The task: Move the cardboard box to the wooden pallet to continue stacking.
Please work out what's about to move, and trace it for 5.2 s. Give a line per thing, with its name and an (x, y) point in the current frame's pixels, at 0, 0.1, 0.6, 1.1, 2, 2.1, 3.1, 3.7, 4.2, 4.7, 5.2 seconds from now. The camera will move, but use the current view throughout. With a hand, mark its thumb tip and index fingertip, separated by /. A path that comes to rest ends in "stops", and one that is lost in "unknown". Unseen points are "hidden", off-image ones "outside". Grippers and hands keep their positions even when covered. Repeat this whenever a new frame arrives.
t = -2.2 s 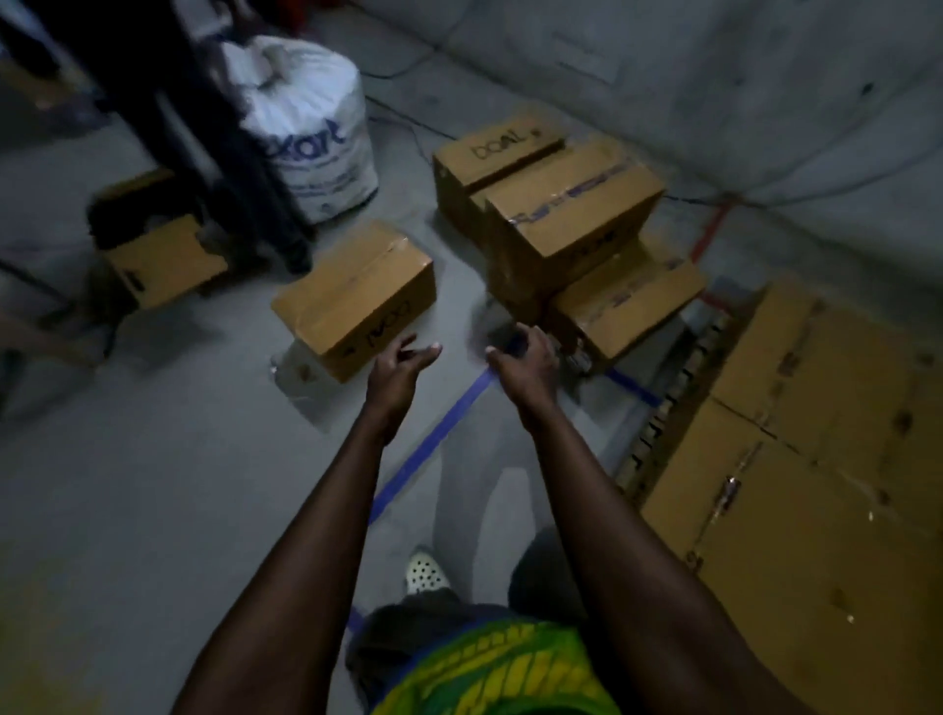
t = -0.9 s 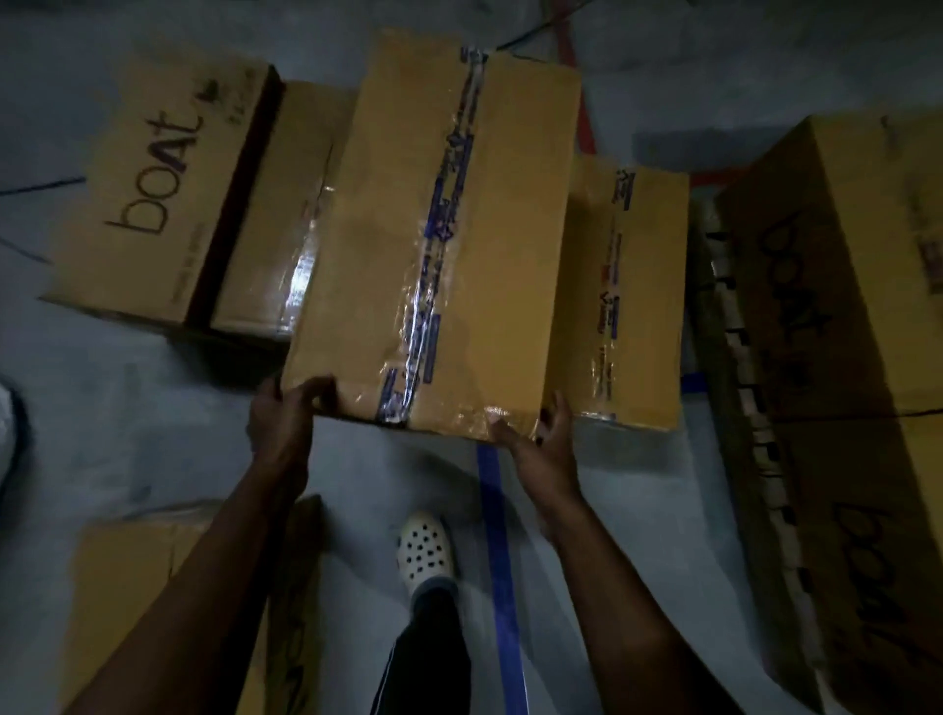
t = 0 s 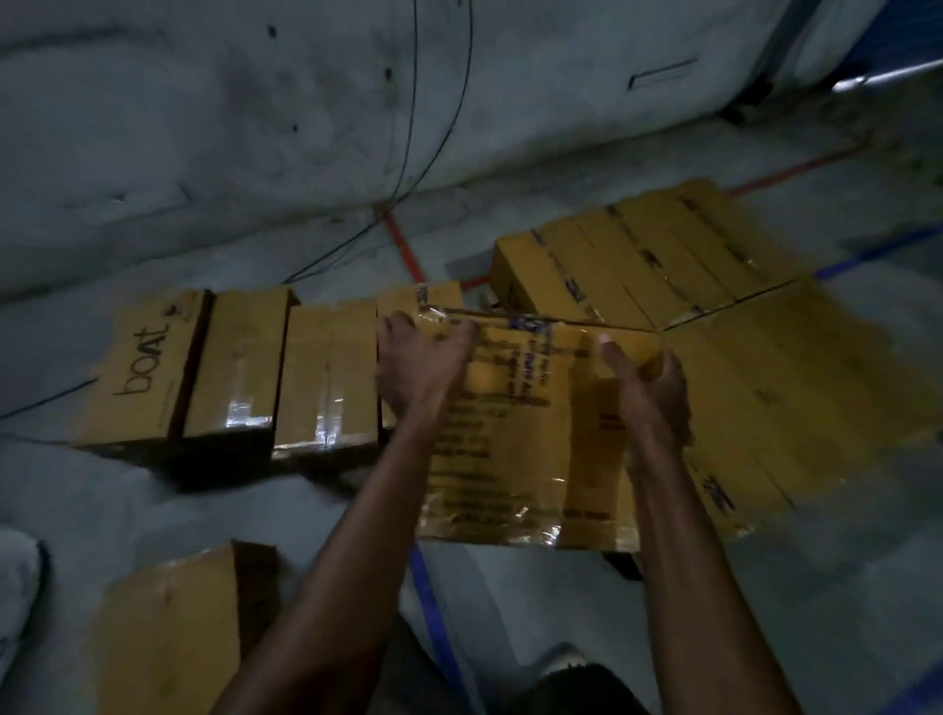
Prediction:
cardboard box with blue printed tape: (533, 427) (607, 443) (757, 402) (806, 373) (688, 212) (645, 210) (599, 271) (600, 273) (601, 269) (586, 247) (586, 247)
left hand: (471, 318)/(420, 325) (557, 329)/(494, 323) (749, 290)/(657, 290) (735, 268)/(694, 294) (647, 212)/(640, 220) (625, 246)/(614, 242) (602, 286)/(577, 289) (605, 300)/(583, 295) (608, 298)/(586, 297) (624, 343)/(596, 344) (599, 474)/(575, 471)
right hand: (606, 334)/(654, 343) (699, 349)/(747, 360) (891, 310)/outside (902, 264)/(906, 292) (802, 148)/(791, 164) (742, 194)/(745, 191) (670, 275)/(672, 271) (680, 279)/(679, 274) (679, 274)/(681, 281) (690, 318)/(687, 320) (645, 388)/(628, 378)

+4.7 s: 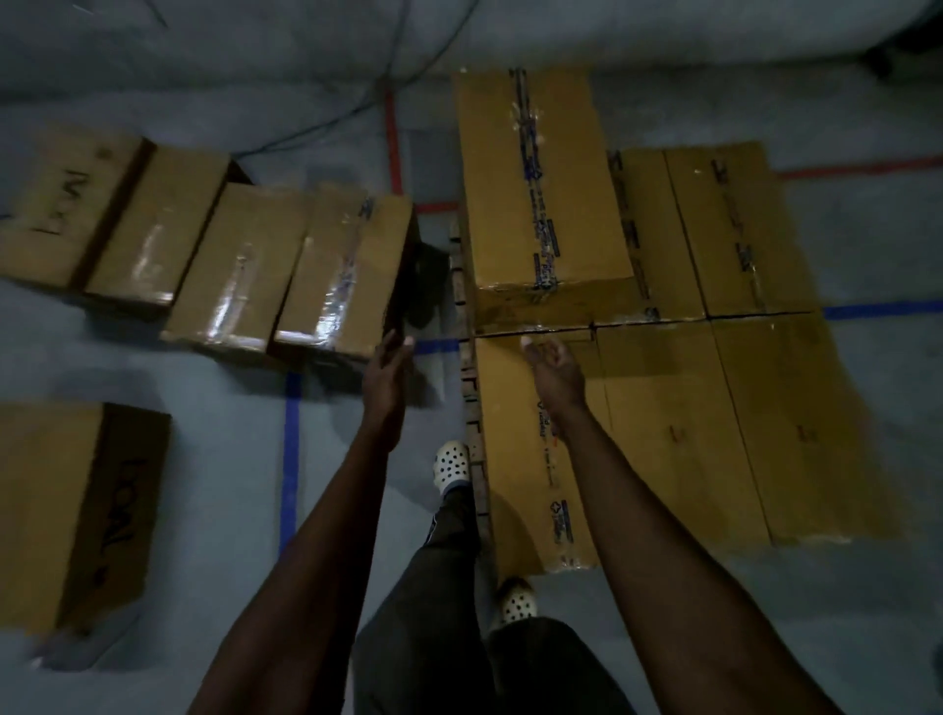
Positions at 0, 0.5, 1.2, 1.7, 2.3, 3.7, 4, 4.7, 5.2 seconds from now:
cardboard box with several barcode labels: (346, 276) (346, 276) (346, 276) (350, 282) (306, 294) outside outside outside outside
left hand: (413, 346)/(401, 334) (139, 518)/(167, 495) (154, 369)/(173, 365) (292, 333)/(291, 339) (216, 240)/(218, 253) outside/(704, 702) (850, 584)/(807, 561) (887, 428)/(826, 466) outside
right hand: (524, 338)/(546, 336) (270, 431)/(313, 402) (224, 359)/(262, 349) (359, 341)/(392, 337) (326, 263)/(360, 269) outside outside outside outside

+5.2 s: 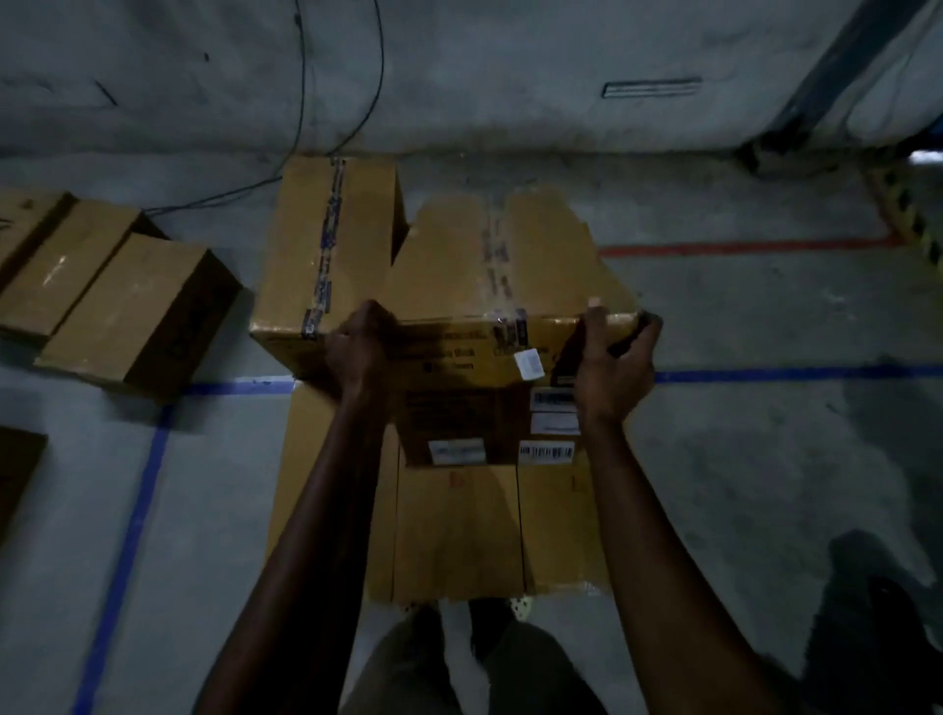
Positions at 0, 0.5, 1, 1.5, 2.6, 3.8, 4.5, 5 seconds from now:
cardboard box with several barcode labels: (498, 324) (458, 287) (449, 282) (448, 284) (449, 281) (382, 306) stops
left hand: (377, 305)/(388, 315) (403, 360)/(389, 356) (401, 337)/(389, 345) (396, 326)/(396, 346) (397, 333)/(391, 350) outside outside (31, 361)/(29, 366)
right hand: (600, 302)/(623, 313) (510, 360)/(528, 361) (509, 334)/(525, 340) (507, 326)/(524, 331) (487, 341)/(527, 332) outside outside (77, 363)/(116, 360)

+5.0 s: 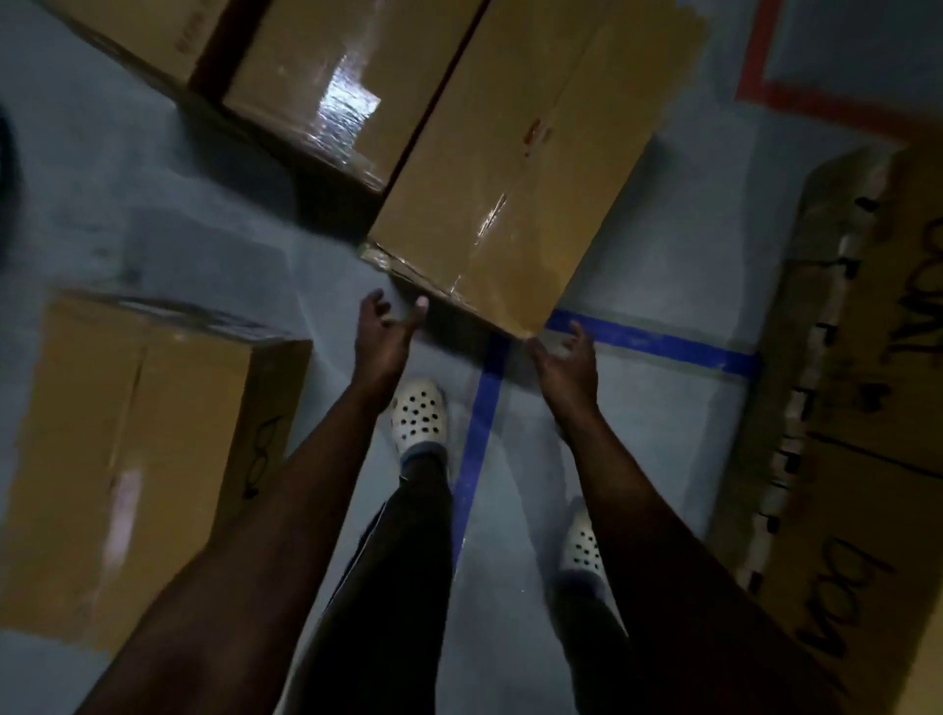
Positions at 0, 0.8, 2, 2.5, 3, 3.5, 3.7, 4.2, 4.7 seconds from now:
cardboard box with clear tape and printed end: (528, 162) (596, 275) outside outside outside outside outside outside outside
left hand: (425, 302)/(388, 291) (594, 132)/(497, 121) unknown
right hand: (524, 332)/(568, 321) (884, 241)/(857, 278) unknown

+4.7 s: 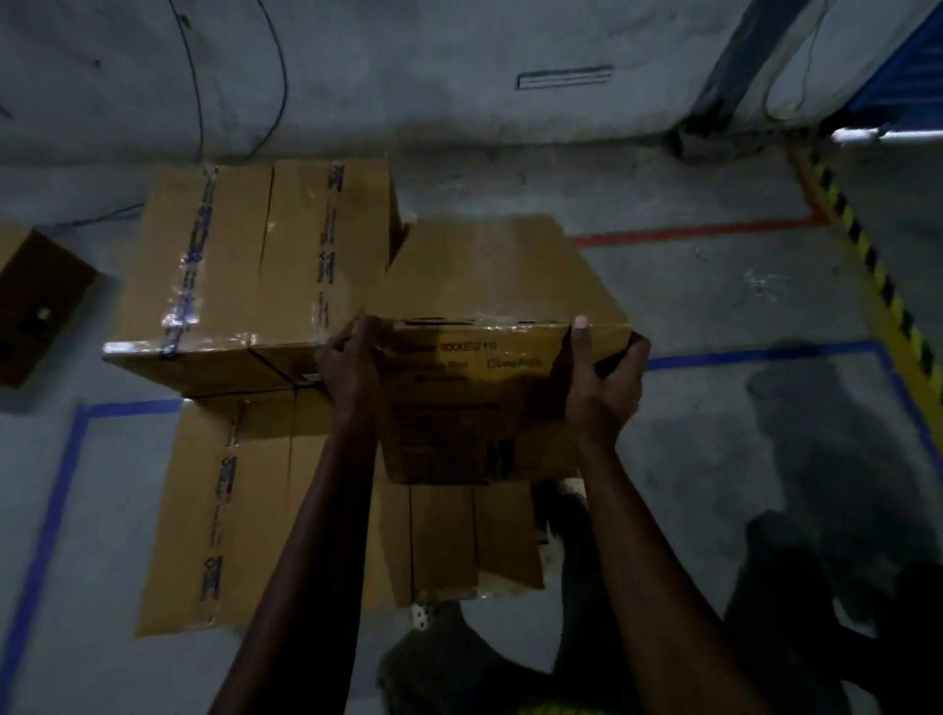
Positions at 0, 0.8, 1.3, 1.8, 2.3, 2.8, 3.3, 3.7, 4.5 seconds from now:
cardboard box with clear tape and printed end: (498, 339) (464, 288) (452, 278) stops
left hand: (375, 316)/(382, 331) (426, 373)/(415, 389) (424, 333)/(407, 355) (424, 330)/(405, 352) (436, 322)/(387, 344) (413, 405)/(368, 401) (314, 572)/(275, 542) outside outside
right hand: (582, 318)/(615, 326) (512, 353)/(542, 338) (490, 335)/(523, 319) (491, 326)/(523, 311) (491, 328)/(523, 316) (473, 410)/(510, 399) (388, 550)/(417, 530) outside outside

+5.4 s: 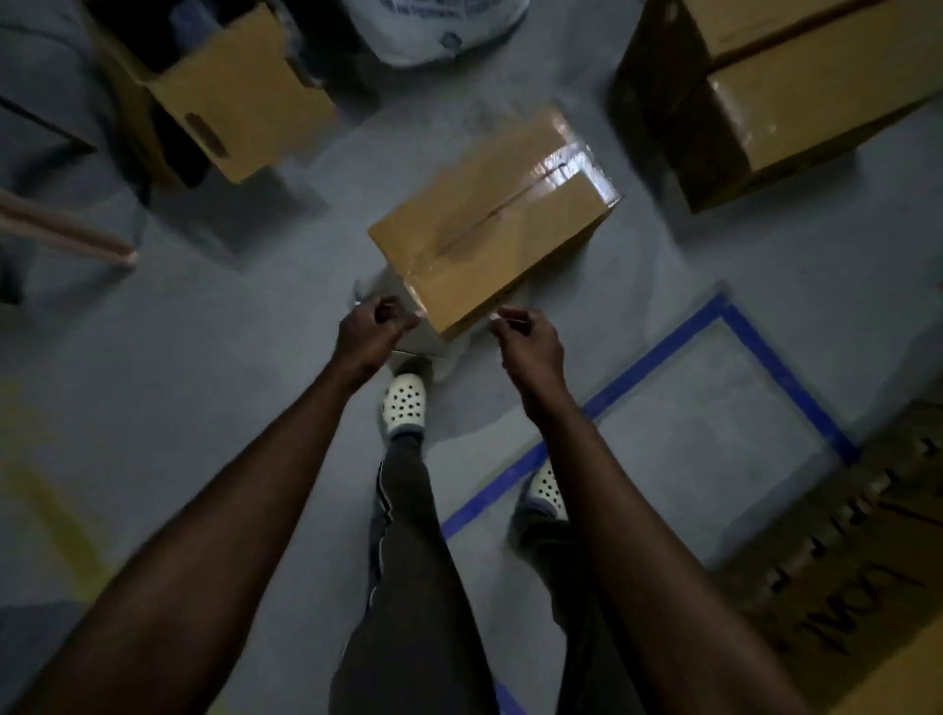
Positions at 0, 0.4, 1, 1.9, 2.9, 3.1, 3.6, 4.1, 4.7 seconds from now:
cardboard box with one small white label: (495, 218) (498, 224) (532, 319) outside outside outside outside outside outside
left hand: (422, 316)/(402, 301) (397, 232)/(374, 225) (510, 142)/(475, 159) unknown
right hand: (493, 316)/(499, 312) (448, 310)/(473, 324) (623, 258)/(617, 285) unknown

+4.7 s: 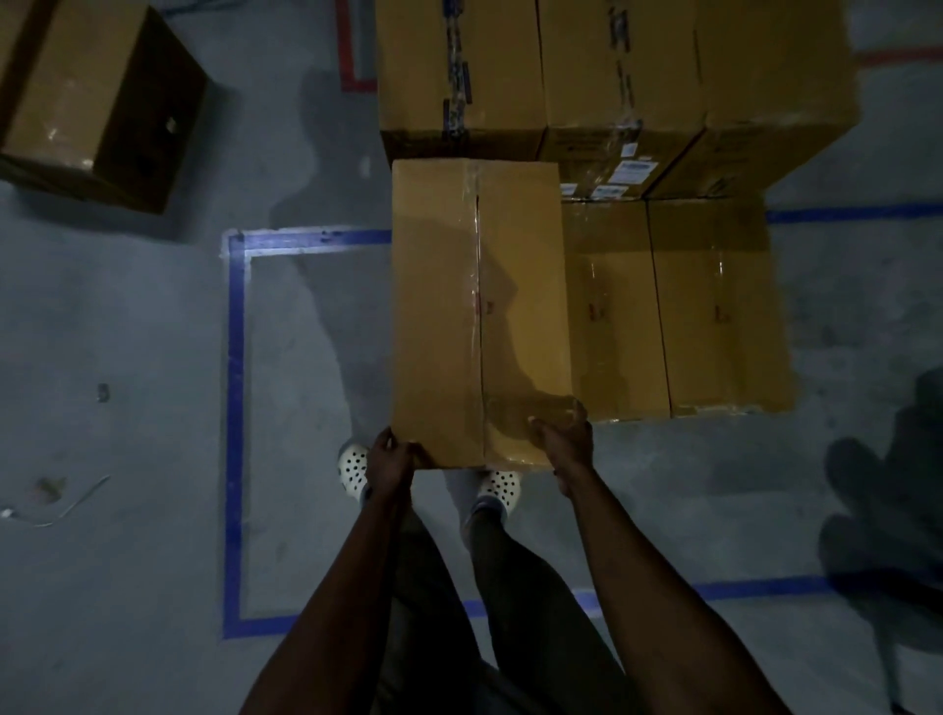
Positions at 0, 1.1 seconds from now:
cardboard box with one small white label: (482, 313) (472, 282)
left hand: (416, 443)/(409, 426) (410, 422)/(403, 393)
right hand: (528, 417)/(573, 400) (524, 388)/(569, 367)

